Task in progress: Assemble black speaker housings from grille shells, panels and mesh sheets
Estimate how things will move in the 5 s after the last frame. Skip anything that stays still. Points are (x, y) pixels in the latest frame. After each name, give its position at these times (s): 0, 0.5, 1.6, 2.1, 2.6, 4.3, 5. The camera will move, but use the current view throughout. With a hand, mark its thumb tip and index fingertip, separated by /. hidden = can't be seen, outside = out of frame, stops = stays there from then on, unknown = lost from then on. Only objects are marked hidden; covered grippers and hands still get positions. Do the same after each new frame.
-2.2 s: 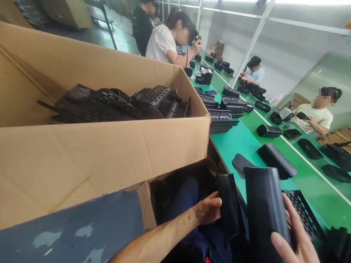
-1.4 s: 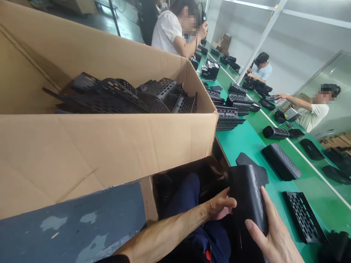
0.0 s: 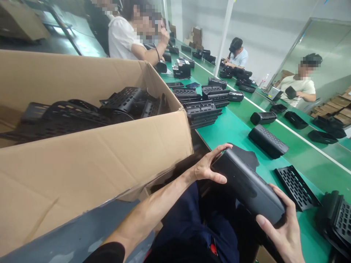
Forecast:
black speaker housing: (248, 186) hidden (257, 186) (245, 196) (237, 206) (310, 155) (325, 166)
black perforated grille shell: hidden hidden (243, 204) (238, 207) (234, 213) (311, 154) (325, 165)
black perforated grille shell: (297, 188) (297, 188) (297, 188) (297, 188) (297, 188) (297, 188) (270, 189)
left hand: (225, 183)/(232, 147) (220, 180)/(231, 170) (221, 183)/(222, 159) (216, 184)/(219, 173) (209, 196)/(214, 176) (263, 175)/(264, 169) (235, 153)/(236, 156)

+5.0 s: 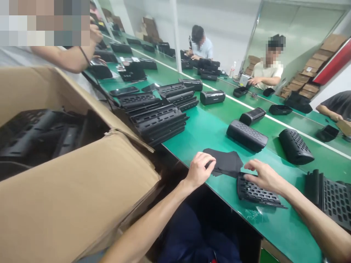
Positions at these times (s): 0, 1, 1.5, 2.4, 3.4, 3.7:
black perforated grille shell: (259, 191) (256, 191) (260, 192) (256, 201) (249, 210) (247, 211)
black mesh sheet: (222, 161) (234, 162) (259, 193) (255, 203) (249, 215) (246, 216)
left hand: (214, 161)/(216, 163) (224, 162)/(226, 149) (247, 182)/(244, 174) (243, 188)/(237, 181) (227, 203)/(231, 188) (224, 205)/(229, 188)
right hand: (245, 174)/(243, 171) (243, 163)/(244, 158) (271, 190)/(280, 195) (274, 194)/(270, 192) (275, 203)/(270, 202) (274, 204)/(272, 203)

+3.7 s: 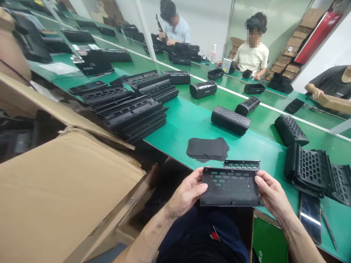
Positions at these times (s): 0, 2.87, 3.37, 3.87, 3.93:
black perforated grille shell: (230, 187) (187, 195) (189, 226) hidden hidden
black mesh sheet: (230, 191) (193, 194) hidden hidden hidden
black speaker housing: hidden (264, 162) (211, 175) (210, 170) (210, 164)
left hand: (208, 185)/(213, 170) (176, 196)/(203, 172) (194, 217)/(213, 171) (195, 186)/(206, 155) (194, 182)/(203, 151)
right hand: (255, 177)/(255, 177) (271, 181)/(270, 144) (226, 191)/(223, 149) (221, 185)/(223, 142) (223, 187)/(229, 142)

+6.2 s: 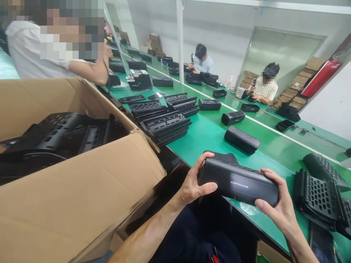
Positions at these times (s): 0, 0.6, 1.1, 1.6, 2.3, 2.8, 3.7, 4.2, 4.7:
black perforated grille shell: hidden (239, 198) (242, 191) (248, 189) (285, 130) (286, 135) (288, 144) stops
black speaker housing: (239, 182) (243, 185) (242, 189) (247, 188) (283, 132) (284, 137) (286, 146) stops
black mesh sheet: hidden hidden hidden hidden (221, 161) (221, 161) (220, 162) (233, 168) (249, 192)
left hand: (217, 186)/(214, 156) (216, 177)/(217, 159) (217, 179)/(218, 162) (220, 184)/(220, 160) (217, 161)/(217, 164) (211, 162)/(214, 159) (208, 161)/(212, 159) (211, 163)/(214, 161) (221, 166)/(222, 161)
right hand: (255, 197)/(263, 173) (264, 195)/(264, 178) (269, 191)/(265, 179) (273, 188)/(268, 179) (290, 137)/(290, 140) unknown

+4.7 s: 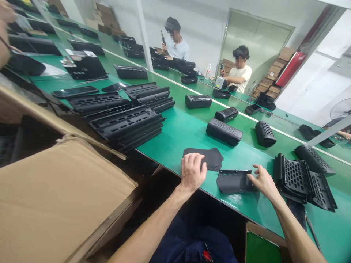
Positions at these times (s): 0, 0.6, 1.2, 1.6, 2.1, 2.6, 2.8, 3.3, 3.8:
black perforated grille shell: (237, 180) (233, 194) (224, 202) (224, 201) (224, 200) (225, 201) (225, 201) stops
black mesh sheet: (235, 183) (233, 197) (224, 204) (225, 204) (225, 202) (226, 204) (225, 203) stops
left hand: (205, 163)/(205, 157) (220, 184)/(218, 182) (211, 190)/(208, 188) (213, 190)/(210, 186) (209, 190)/(210, 185) (208, 198)/(209, 186) (208, 197)/(209, 185) (207, 190)/(210, 184) (205, 192)/(208, 184)
right hand: (248, 174)/(250, 168) (247, 180)/(247, 180) (240, 187)/(237, 186) (241, 188)/(238, 187) (242, 188)/(239, 187) stops

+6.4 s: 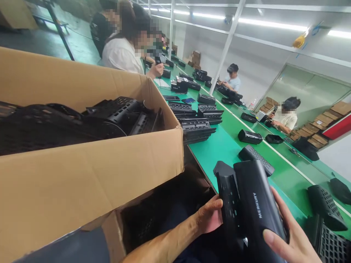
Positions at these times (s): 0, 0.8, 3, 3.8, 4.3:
black perforated grille shell: (229, 208) (230, 224) hidden (247, 222) (247, 222)
black speaker housing: (259, 208) (243, 207) (268, 204) (251, 208) (251, 209)
left hand: (223, 203)/(241, 197) (232, 206)/(243, 191) (228, 185)/(241, 183) (230, 203)/(231, 175) (229, 201)/(232, 175)
right hand: (266, 232)/(268, 189) (245, 220)/(253, 185) (241, 217)/(246, 199) (266, 228)/(275, 204) (268, 234)/(276, 207)

